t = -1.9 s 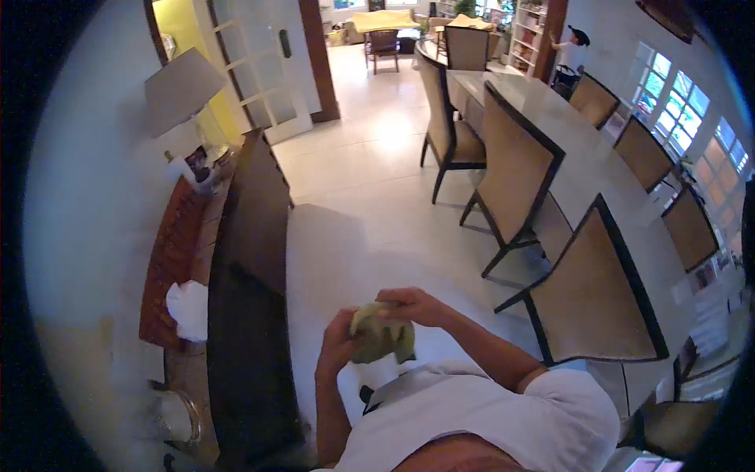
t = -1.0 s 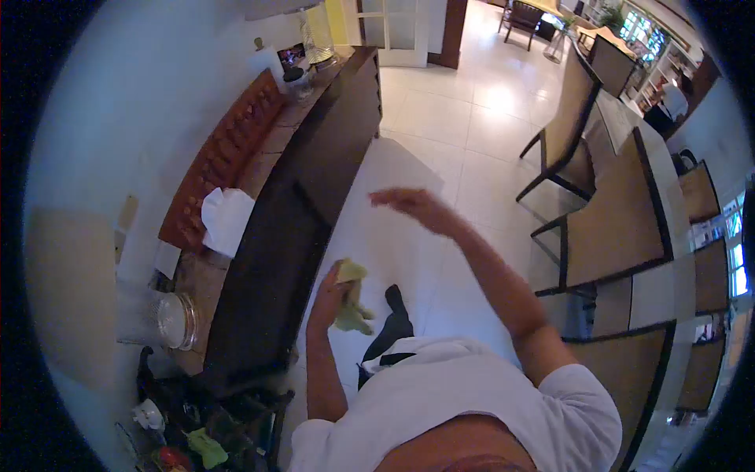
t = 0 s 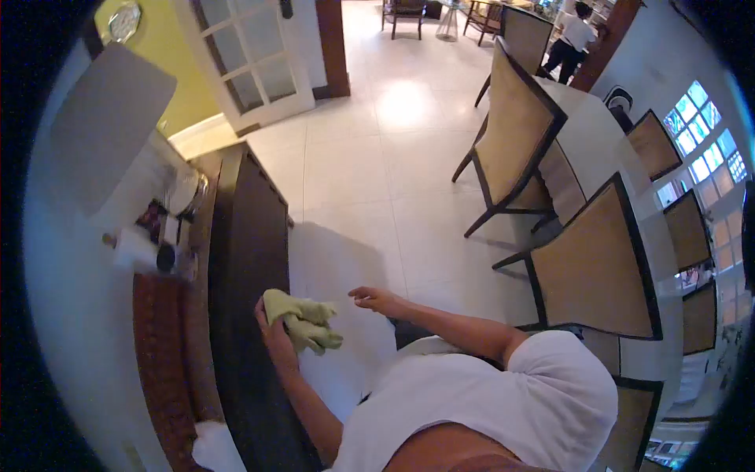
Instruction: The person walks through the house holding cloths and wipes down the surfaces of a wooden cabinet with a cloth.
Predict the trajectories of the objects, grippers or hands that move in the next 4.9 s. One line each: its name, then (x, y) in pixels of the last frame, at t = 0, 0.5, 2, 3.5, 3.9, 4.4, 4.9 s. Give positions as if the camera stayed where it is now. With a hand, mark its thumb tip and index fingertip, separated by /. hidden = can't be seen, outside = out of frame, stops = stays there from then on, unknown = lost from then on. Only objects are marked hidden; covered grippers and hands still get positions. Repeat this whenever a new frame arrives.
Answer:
light green cleaning cloth: (302, 321) (311, 227) (252, 168) (274, 216) (272, 209) (285, 207) (274, 213)
left hand: (280, 315)/(268, 295) (289, 221)/(267, 205) (246, 242)/(242, 240) (264, 213)/(252, 211) (267, 203)/(263, 198) (295, 241)/(289, 237) (257, 241)/(252, 238)
right hand: (355, 301)/(349, 296) (323, 208)/(304, 228) (248, 178)/(249, 171) (271, 175)/(267, 175) (270, 196)/(263, 188) (276, 184)/(271, 185) (281, 181)/(276, 182)

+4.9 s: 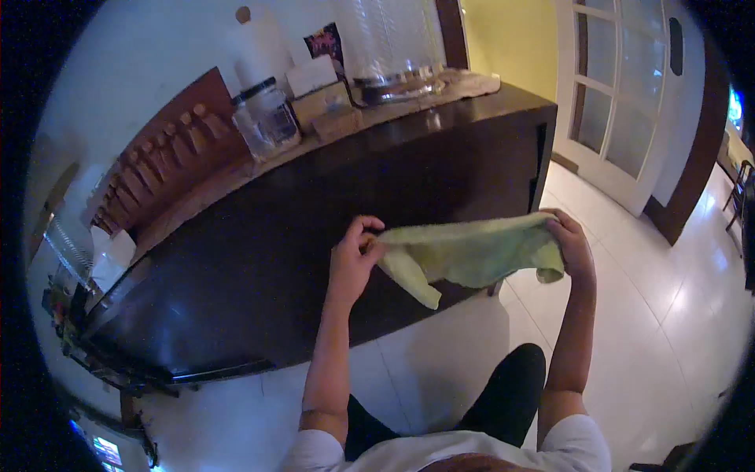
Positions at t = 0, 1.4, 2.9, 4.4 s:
light green cleaning cloth: (470, 253) (269, 240) (489, 164) (207, 294)
left hand: (382, 247)/(380, 229) (288, 257)/(256, 241) (493, 192)/(499, 166) (225, 306)/(206, 298)
right hand: (549, 222)/(539, 215) (271, 264)/(257, 247) (501, 185)/(507, 160) (204, 316)/(185, 305)

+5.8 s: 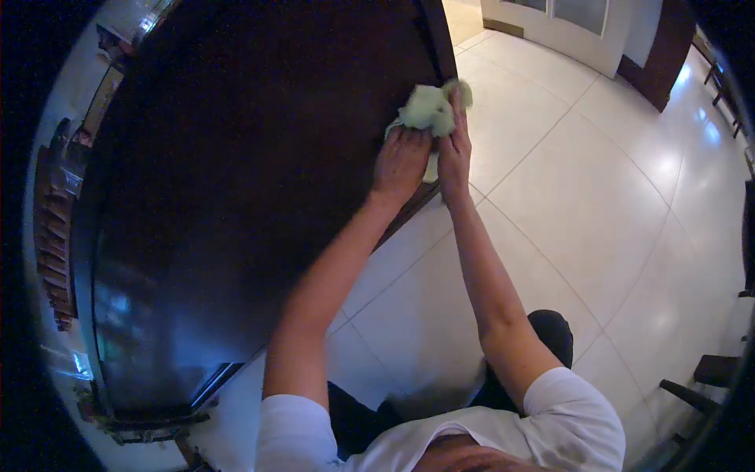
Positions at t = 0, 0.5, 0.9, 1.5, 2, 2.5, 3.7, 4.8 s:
light green cleaning cloth: (429, 113) (381, 76) (352, 105) (375, 86) (402, 81) (384, 109) (363, 114) (232, 231)
left hand: (423, 149)/(425, 134) (356, 131)/(352, 83) (307, 149)/(319, 122) (320, 165)/(308, 131) (318, 166)/(302, 130) (319, 169)/(325, 134) (291, 205)/(269, 179) (176, 307)/(155, 303)
right hand: (438, 125)/(456, 92) (354, 85)/(409, 31) (346, 131)/(353, 77) (351, 82)/(399, 34) (386, 89)/(405, 47) (355, 111)/(400, 74) (343, 97)/(390, 68) (234, 228)/(207, 203)

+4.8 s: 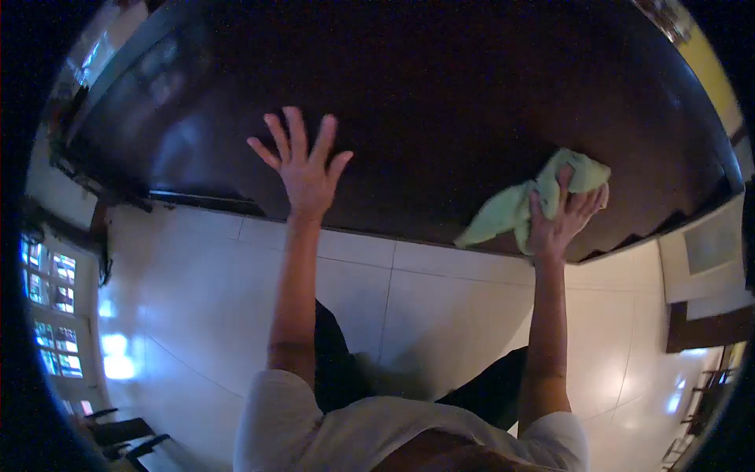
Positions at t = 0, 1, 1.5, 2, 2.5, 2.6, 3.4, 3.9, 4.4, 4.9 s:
light green cleaning cloth: (537, 198) (233, 144) (226, 158) (380, 224) (330, 202) (402, 209) (570, 237) (583, 248) (629, 254) (561, 275)
left hand: (351, 149)/(331, 111) (182, 186)/(178, 167) (176, 199)/(179, 168) (204, 189)/(213, 167) (264, 167)/(233, 168) (348, 176)/(297, 162) (438, 211)/(392, 179) (432, 206)/(386, 176) (486, 263)/(495, 231) (522, 270)/(544, 254)
right hand: (527, 190)/(558, 162) (208, 163)/(190, 144) (209, 168)/(184, 160) (358, 235)/(353, 212) (310, 210)/(294, 189) (392, 215)/(378, 198) (575, 221)/(600, 233) (602, 234)/(622, 243) (641, 244)/(645, 238) (564, 261)/(566, 258)

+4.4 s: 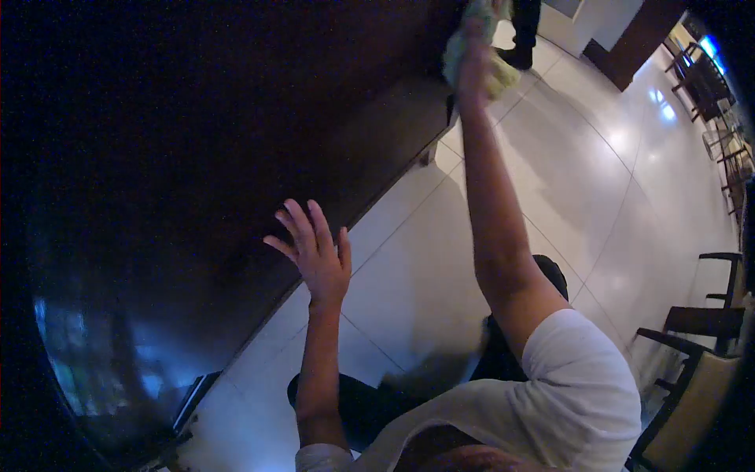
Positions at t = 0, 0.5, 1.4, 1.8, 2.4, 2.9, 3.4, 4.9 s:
light green cleaning cloth: (478, 53) (450, 138) (385, 182) (391, 191) (383, 217) (366, 236) (342, 265) (283, 277)
left hand: (342, 229)/(308, 202) (390, 188)/(386, 155) (393, 130)/(417, 105) (393, 129)/(417, 105) (380, 164)/(401, 135) (341, 256)/(317, 239) (338, 284)/(328, 278) (300, 233)/(279, 269)
right hand: (476, 30)/(478, 21) (435, 126)/(438, 119) (358, 202)/(358, 173) (337, 215)/(348, 182) (340, 211)/(365, 188) (380, 196)/(354, 201) (339, 229)/(347, 232) (282, 252)/(250, 283)

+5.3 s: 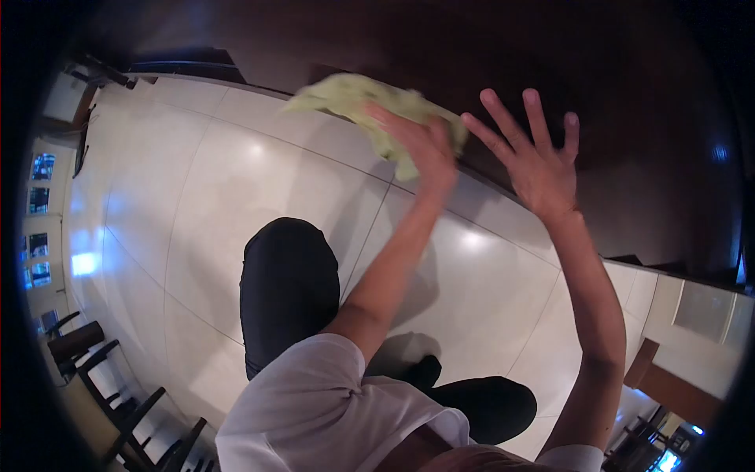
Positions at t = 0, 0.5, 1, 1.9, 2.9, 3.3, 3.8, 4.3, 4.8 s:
light green cleaning cloth: (377, 113) (264, 76) (292, 76) (218, 29) hidden hidden hidden hidden hidden
left hand: (444, 119)/(378, 106) (267, 60)/(246, 66) (299, 66)/(278, 67) (260, 12)/(214, 21) unknown
right hand: (517, 143)/(473, 110) (353, 60)/(308, 33) (359, 50)/(304, 36) (353, 46)/(304, 27) unknown

